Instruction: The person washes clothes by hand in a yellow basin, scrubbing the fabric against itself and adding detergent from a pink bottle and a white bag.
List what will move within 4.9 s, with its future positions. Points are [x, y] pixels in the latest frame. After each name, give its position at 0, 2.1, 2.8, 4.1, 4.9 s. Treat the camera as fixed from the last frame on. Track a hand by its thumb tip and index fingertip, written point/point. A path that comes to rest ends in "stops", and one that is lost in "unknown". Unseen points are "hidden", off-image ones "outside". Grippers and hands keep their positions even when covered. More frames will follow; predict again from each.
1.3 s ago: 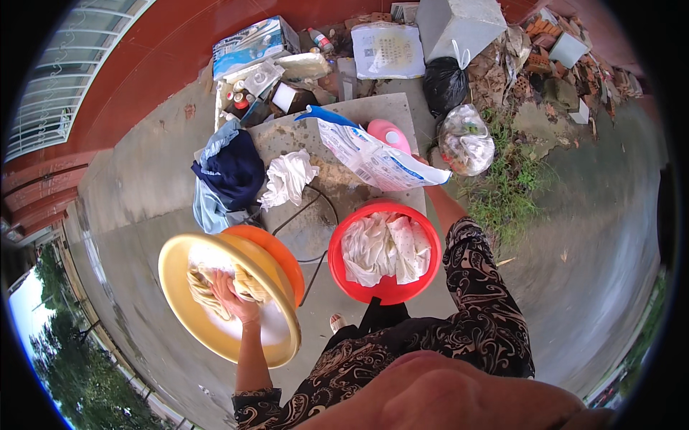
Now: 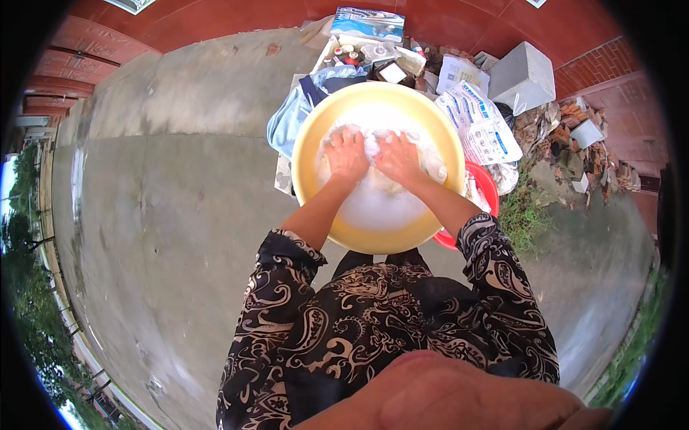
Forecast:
beige cloth garment: [377, 159] [378, 186] [387, 174] [383, 177] [378, 169]
left hand: [361, 150]/[355, 137] [375, 178]/[360, 155] [360, 128]/[354, 136] [367, 146]/[360, 139] [371, 170]/[363, 166]
right hand: [376, 153]/[381, 147] [384, 173]/[390, 148] [393, 130]/[393, 138] [383, 132]/[389, 130] [380, 160]/[385, 156]

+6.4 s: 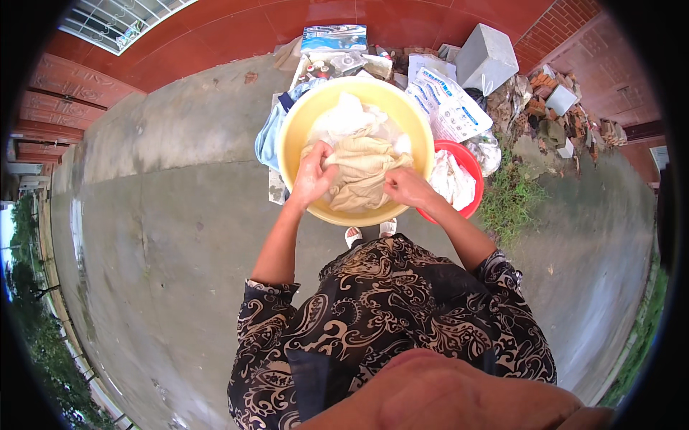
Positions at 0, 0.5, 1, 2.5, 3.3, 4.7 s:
left hand: [337, 163]/[331, 157] [346, 160]/[334, 144] [338, 139]/[337, 143] [325, 144]/[319, 148] [348, 147]/[342, 143] [340, 133]/[346, 138]
right hand: [385, 183]/[392, 185] [355, 151]/[357, 141] [350, 134]/[351, 141] [384, 147]/[388, 135] [357, 139]/[362, 141] [348, 147]/[350, 129]

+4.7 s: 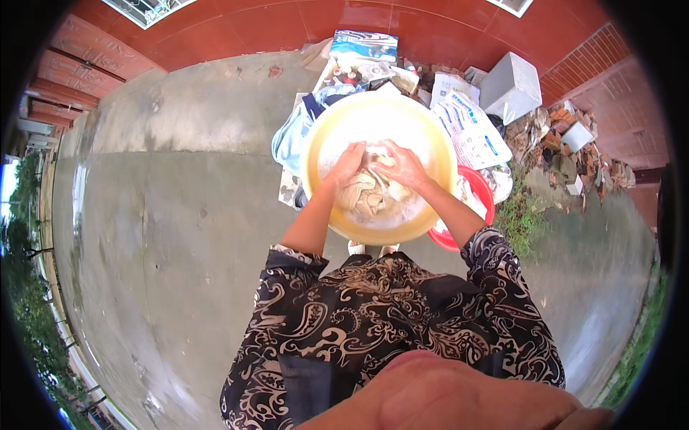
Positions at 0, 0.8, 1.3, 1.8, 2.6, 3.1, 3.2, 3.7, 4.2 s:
beige cloth garment: [370, 187] [382, 194] [387, 189] [379, 179] [367, 187] [372, 193] [377, 191] [380, 169] [384, 179]
left hand: [365, 147]/[369, 153] [379, 179]/[366, 162] [372, 168]/[361, 157] [357, 152]/[364, 137] [356, 157]/[352, 159] [367, 159]/[359, 148] [370, 156]/[363, 147] [346, 135]/[355, 142] [384, 172]/[368, 155]
right hand: [372, 163]/[376, 146] [384, 175]/[385, 159] [389, 154]/[393, 154] [397, 159]/[390, 152] [381, 170]/[381, 150] [376, 153]/[381, 143] [380, 149]/[385, 138] [402, 140]/[396, 135] [389, 172]/[390, 157]

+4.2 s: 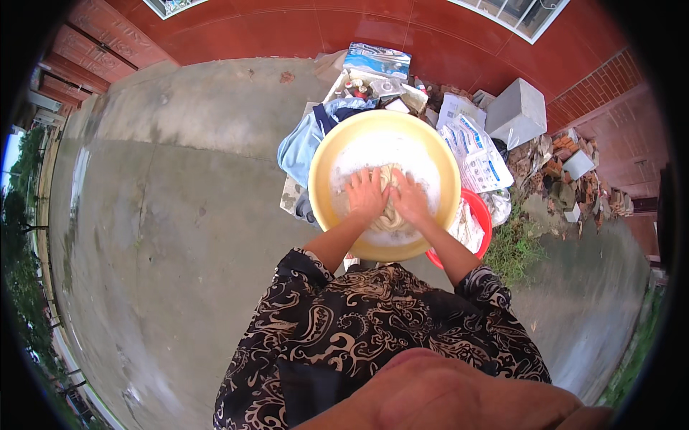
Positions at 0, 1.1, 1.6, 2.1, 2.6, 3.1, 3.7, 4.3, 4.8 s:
beige cloth garment: [388, 196] [385, 201] [384, 208] [380, 192] [381, 207] [378, 192] [379, 211] stops
left hand: [388, 189]/[375, 171] [378, 195]/[364, 180] [376, 178]/[369, 182] [342, 162]/[343, 176] [379, 179]/[366, 172] [370, 148]/[366, 158] [375, 197]/[362, 190] [372, 167]/[364, 175] [351, 179]/[345, 183]
right hand: [394, 190]/[396, 175] [398, 195]/[397, 180] [385, 171]/[390, 180] [414, 187]/[420, 193] [382, 188]/[387, 174] [385, 177]/[393, 171] [382, 201]/[386, 193] [383, 173]/[392, 172] [402, 201]/[407, 196]

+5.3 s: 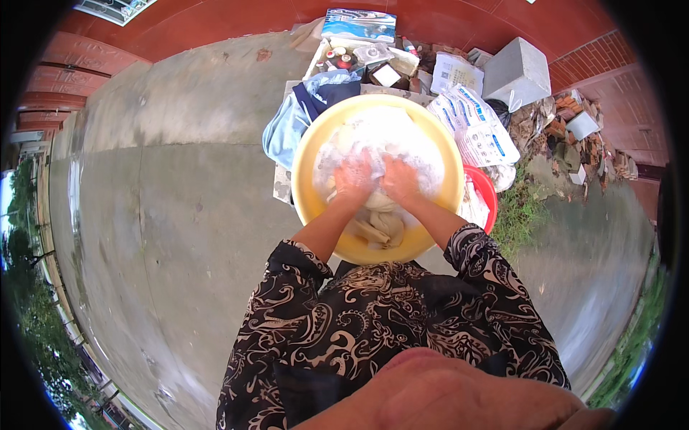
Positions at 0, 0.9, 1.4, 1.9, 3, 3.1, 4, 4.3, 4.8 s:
beige cloth garment: [379, 213] [373, 191] [377, 204] [378, 186] [375, 172] [375, 177] [379, 193] [368, 173] [377, 180]
left hand: [373, 177]/[362, 153] [353, 185]/[338, 166] [368, 157]/[361, 153] [339, 153]/[340, 166] [353, 141]/[354, 148] [354, 146]/[354, 152] [368, 155]/[361, 158] [341, 130]/[340, 134] [364, 180]/[354, 165]
right hand: [383, 175]/[387, 165] [389, 183]/[391, 165] [382, 168]/[383, 161] [409, 153]/[413, 159] [393, 155]/[403, 161] [394, 161]/[403, 166] [378, 160]/[385, 156] [381, 157]/[388, 152] [386, 181]/[386, 164]

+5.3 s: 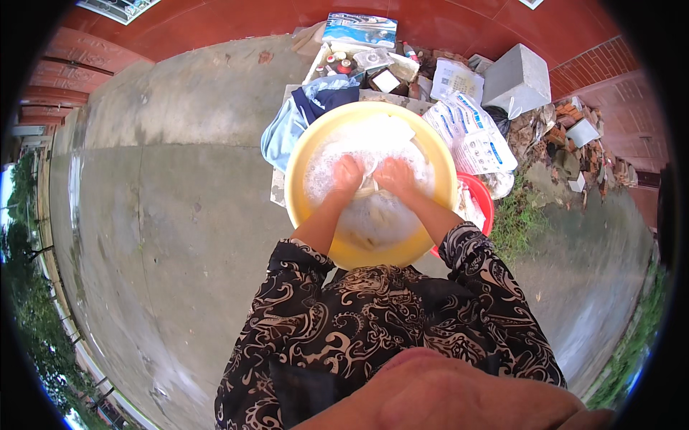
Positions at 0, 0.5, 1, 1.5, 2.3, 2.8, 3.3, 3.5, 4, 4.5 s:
beige cloth garment: [368, 186] [374, 193] [367, 196] [353, 185] [367, 201] [363, 186] [369, 207] [370, 202] [370, 200] [386, 198]
left hand: [359, 159]/[352, 164] [348, 175]/[342, 163] [361, 174]/[351, 168] [354, 155]/[347, 155] [358, 173]/[349, 168] [331, 151]/[329, 155] [364, 193]/[350, 175] [359, 176]/[350, 169] [359, 175]/[346, 175] [367, 203]/[360, 177]
right hand: [378, 169]/[385, 169] [397, 176]/[398, 175] [371, 186]/[376, 174] [372, 158]/[376, 161] [370, 170]/[378, 166] [393, 165]/[396, 167] [373, 197]/[378, 179] [369, 177]/[375, 167] [384, 176]/[389, 173] [484, 186]/[488, 181]

